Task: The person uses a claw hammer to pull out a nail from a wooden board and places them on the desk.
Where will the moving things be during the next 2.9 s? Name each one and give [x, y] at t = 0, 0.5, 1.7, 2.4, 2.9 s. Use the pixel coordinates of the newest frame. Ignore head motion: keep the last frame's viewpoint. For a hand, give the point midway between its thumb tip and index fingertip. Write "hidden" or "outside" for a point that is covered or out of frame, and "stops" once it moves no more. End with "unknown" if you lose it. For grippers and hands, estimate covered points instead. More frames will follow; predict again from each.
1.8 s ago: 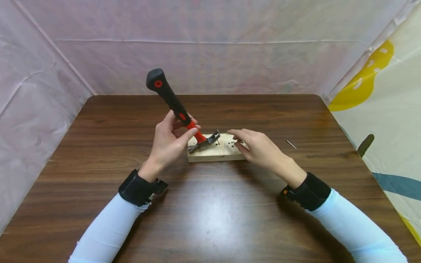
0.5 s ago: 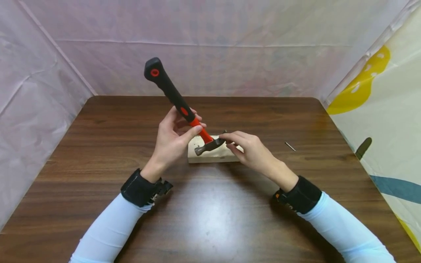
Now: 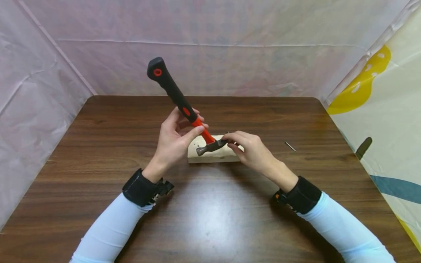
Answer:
black and red claw hammer: [184, 108] [188, 109] [190, 109] stops
right hand: [223, 142] [228, 138] [270, 138] [281, 143] [282, 145]

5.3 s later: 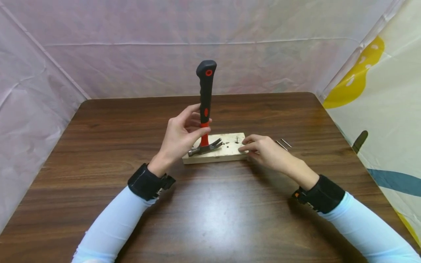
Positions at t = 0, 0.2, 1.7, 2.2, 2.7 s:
black and red claw hammer: [205, 110] [210, 110] [236, 106] [233, 106] [227, 107]
left hand: [207, 119] [212, 119] [234, 114] [233, 114] [229, 116]

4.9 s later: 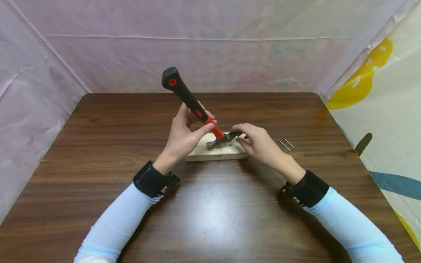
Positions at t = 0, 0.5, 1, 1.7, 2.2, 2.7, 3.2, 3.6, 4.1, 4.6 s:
steel nail: [237, 134] hidden hidden [245, 131] [265, 135] hidden hidden hidden hidden hidden
right hand: [232, 135] [230, 136] [231, 136] [246, 130] [263, 136] [276, 139] [282, 141] [283, 141] [280, 138] unknown

